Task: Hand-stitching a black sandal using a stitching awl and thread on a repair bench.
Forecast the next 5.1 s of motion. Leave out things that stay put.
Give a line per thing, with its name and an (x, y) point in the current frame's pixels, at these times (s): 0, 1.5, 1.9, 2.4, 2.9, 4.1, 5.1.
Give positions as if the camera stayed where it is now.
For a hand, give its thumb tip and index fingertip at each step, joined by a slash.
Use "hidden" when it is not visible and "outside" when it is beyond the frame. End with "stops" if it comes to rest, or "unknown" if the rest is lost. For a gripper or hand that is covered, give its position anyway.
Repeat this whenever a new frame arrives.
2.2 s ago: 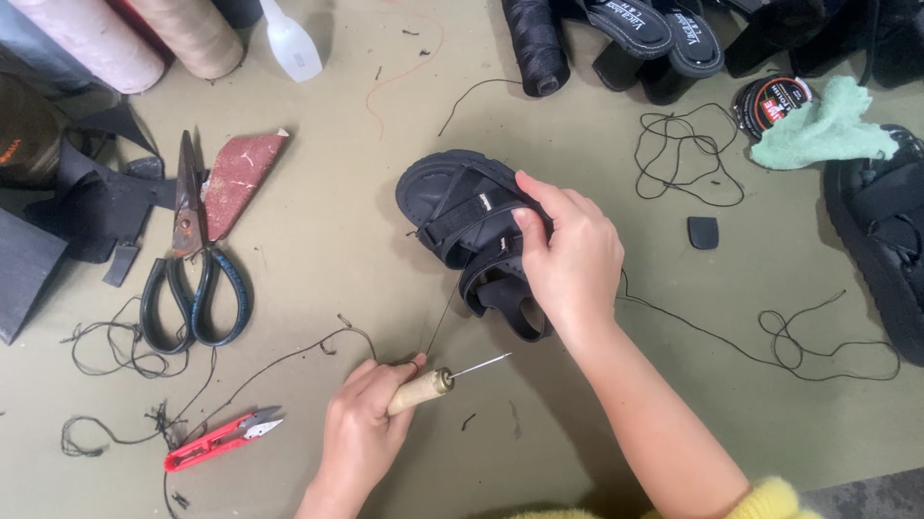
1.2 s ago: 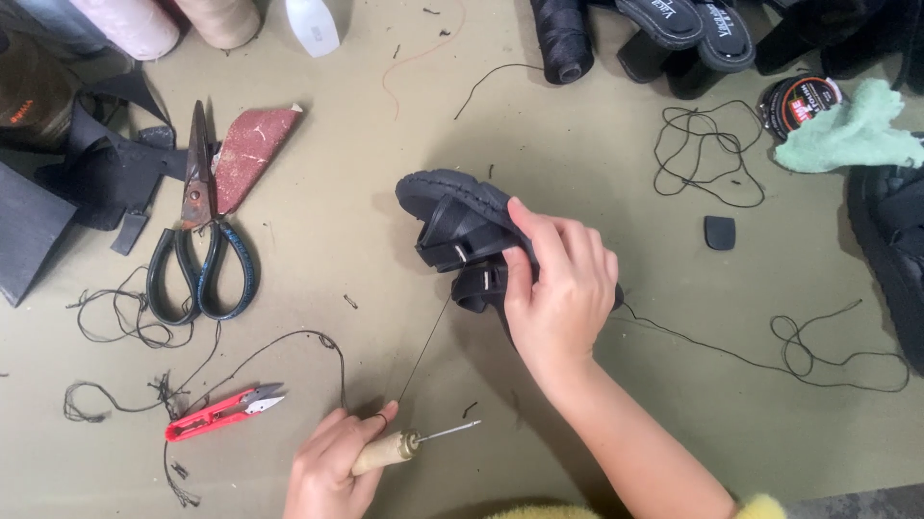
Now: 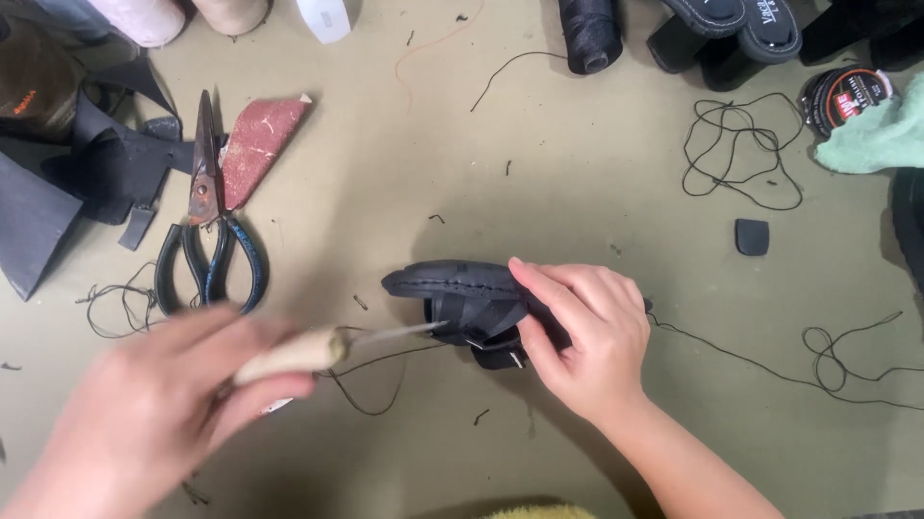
black strapped sandal: (484, 303) (535, 286) (543, 276) (542, 273) (542, 272) (529, 275) (533, 272)
wooden-handled stitching awl: (321, 347) (441, 161) (476, 225) (480, 278) (490, 273) (499, 262) (497, 267)
long black stitching thread: (729, 352) (715, 231) stops
left hand: (303, 399)/(293, 350) (464, 213)/(440, 213) (483, 262)/(439, 255) (471, 308)/(424, 306) (482, 298)/(437, 290) (496, 284)/(452, 272) (486, 282)/(450, 272)
right hand: (539, 306)/(515, 271) (742, 238)/(748, 227) (582, 358)/(580, 276) (563, 373)/(565, 295) (566, 379)/(567, 296) (561, 375)/(554, 299) (557, 364)/(551, 297)

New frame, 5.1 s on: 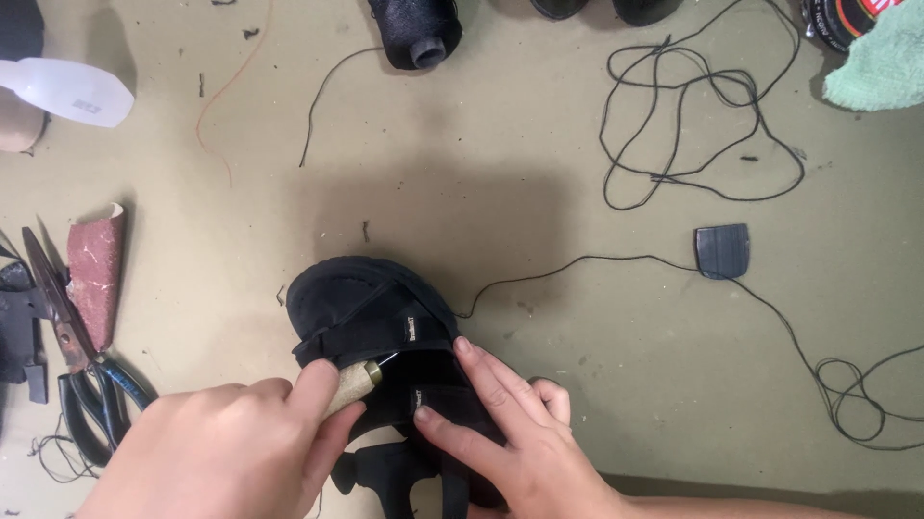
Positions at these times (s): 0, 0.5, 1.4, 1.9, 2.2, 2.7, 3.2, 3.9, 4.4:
black strapped sandal: (404, 375) (405, 377) (407, 377) (409, 375) (407, 376) (373, 391) (377, 398) (386, 388) (380, 385)
wooden-handled stitching awl: (360, 379) (360, 378) (362, 371) (366, 369) (366, 369) (319, 414) (321, 412) (330, 404) (351, 420)
left hand: (344, 408)/(286, 418) (354, 407)/(291, 420) (356, 398)/(302, 398) (362, 398)/(306, 401) (361, 400)/(305, 401) (308, 411)/(309, 472) (291, 404)/(276, 443) (325, 434)/(284, 400) (321, 423)/(320, 467)
right hand: (444, 494)/(420, 418) (452, 489)/(418, 418) (453, 489)/(418, 420) (446, 491)/(417, 419) (444, 498)/(417, 421) (466, 480)/(411, 428) (456, 487)/(412, 423) (466, 493)/(424, 418) (467, 491)/(421, 420)

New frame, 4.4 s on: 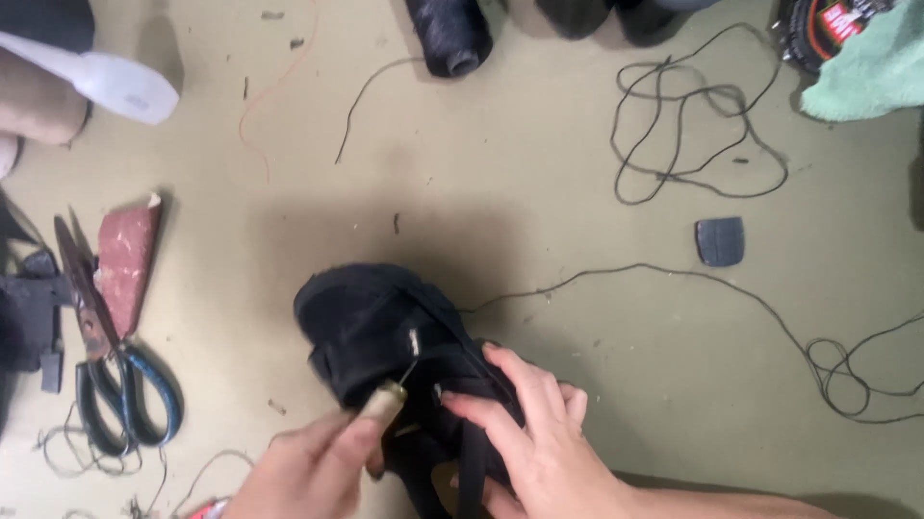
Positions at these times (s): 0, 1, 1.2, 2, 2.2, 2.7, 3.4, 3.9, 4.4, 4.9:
wooden-handled stitching awl: (384, 405) (363, 366) (354, 362) (370, 369) (370, 363) (371, 366) (362, 371) (354, 349) (362, 368) (354, 400)
left hand: (360, 404)/(353, 451) (346, 403)/(297, 392) (349, 379)/(303, 415) (361, 400)/(317, 386) (361, 396)/(323, 377) (365, 394)/(326, 379) (360, 397)/(312, 385) (337, 344)/(314, 396) (356, 393)/(312, 376) (346, 386)/(323, 434)
right hand: (494, 474)/(453, 403) (458, 474)/(451, 396) (454, 477)/(448, 398) (458, 488)/(451, 408) (455, 487)/(452, 403) (446, 483)/(453, 398) (444, 487)/(453, 407) (438, 489)/(454, 406) (441, 478)/(450, 399) (444, 480)/(445, 401)

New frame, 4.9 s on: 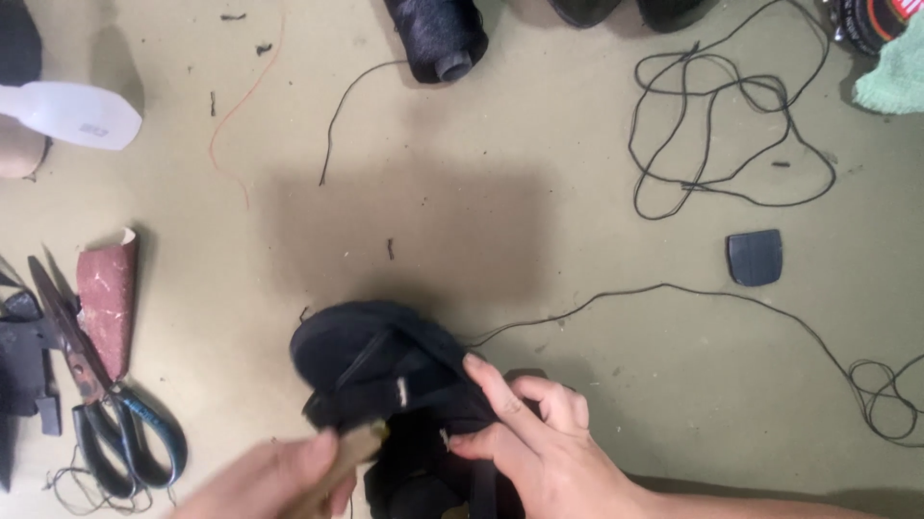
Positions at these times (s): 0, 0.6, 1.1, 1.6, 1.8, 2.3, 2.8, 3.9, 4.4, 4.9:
black strapped sandal: (407, 409) (407, 402) (412, 404) (418, 401) (420, 399) (424, 397) (422, 402) outside outside outside
wooden-handled stitching awl: (360, 443) (349, 423) (361, 415) (366, 409) (374, 409) (400, 393) (384, 402) outside (381, 513) (366, 459)
left hand: (349, 434)/(330, 479) (330, 473)/(322, 425) (346, 456)/(308, 440) (359, 446)/(317, 431) (369, 442)/(318, 439) (407, 415)/(337, 438) (379, 442)/(335, 439) outside outside (344, 486)/(380, 484)
right hand: outside/(457, 435) outside/(459, 444) outside/(463, 443) outside/(462, 440) outside/(461, 438) (473, 517)/(462, 436) (482, 514)/(452, 441) outside/(344, 473) outside/(350, 508) outside

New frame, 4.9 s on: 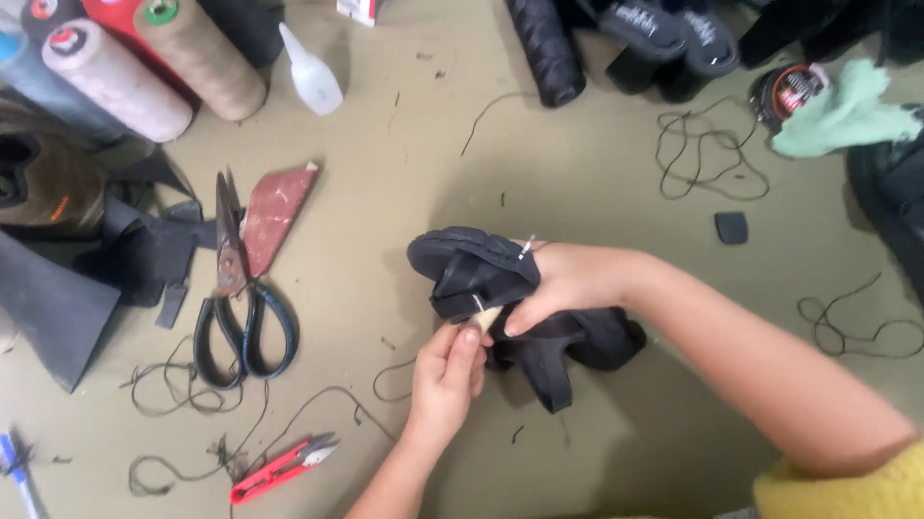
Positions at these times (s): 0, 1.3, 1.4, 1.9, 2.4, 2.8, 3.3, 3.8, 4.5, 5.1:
black strapped sandal: (520, 306) (538, 299) (537, 297) (543, 314) (535, 315) (526, 284) (516, 274) (523, 272) (526, 287) (524, 284)
wooden-handled stitching awl: (487, 317) (496, 319) (496, 318) (503, 353) (492, 356) (502, 313) (503, 299) (519, 298) (496, 313) (501, 316)
long black stitching thread: (823, 310) (633, 86) (636, 93) (680, 156) (673, 177) (692, 266) stops
left hand: (472, 330)/(488, 348) (482, 329)/(495, 346) (484, 329)/(495, 344) (497, 342)/(497, 368) (491, 348)/(494, 360) (487, 323)/(506, 335) (518, 314)/(481, 333) (501, 306)/(512, 351) (502, 337)/(474, 364) (506, 341)/(482, 370)
right hand: (513, 332)/(490, 317) (665, 56)/(664, 70) (668, 60)/(662, 73) (714, 123)/(708, 133) (731, 134)/(732, 125) (594, 297)/(614, 216) (547, 283)/(570, 261) (556, 277)/(572, 273) (549, 282)/(575, 286) (539, 274)/(580, 287)

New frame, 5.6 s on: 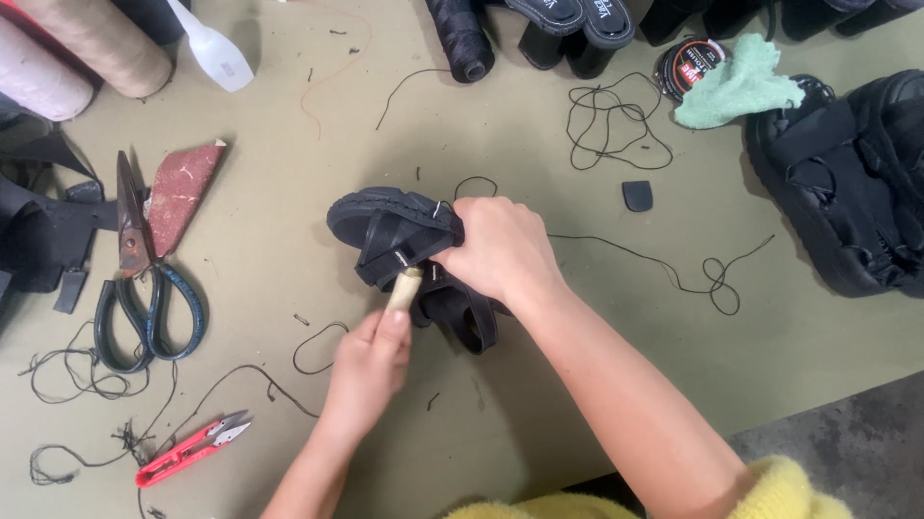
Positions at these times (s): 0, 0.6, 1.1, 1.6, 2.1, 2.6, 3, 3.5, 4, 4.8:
black strapped sandal: (414, 252) (415, 256) (411, 262) (449, 273) (443, 277) (415, 259) (406, 265) stops
wooden-handled stitching awl: (406, 288) (400, 296) (391, 298) (391, 299) (387, 305) (394, 300) (400, 310) (399, 313) (400, 319) (400, 323)
long black stitching thread: (598, 238) (598, 238) (598, 238) (441, 202) (467, 207) (566, 230) stops
left hand: (399, 312)/(386, 352) (402, 321)/(386, 354) (394, 323)/(376, 341) (397, 311)/(378, 325) (394, 317)/(377, 331) (398, 317)/(388, 335) (387, 321)/(393, 356) (379, 319)/(388, 368) (382, 328)/(396, 370) (384, 336)/(399, 362)
right hand: (434, 246)/(467, 254) (437, 247)/(466, 255) (441, 267)/(464, 254) (459, 212)/(425, 161) (404, 183)/(396, 180) (432, 269)/(461, 235) (440, 261)/(461, 262) (436, 256)/(428, 218) (435, 256)/(425, 219) (431, 257)/(422, 226)

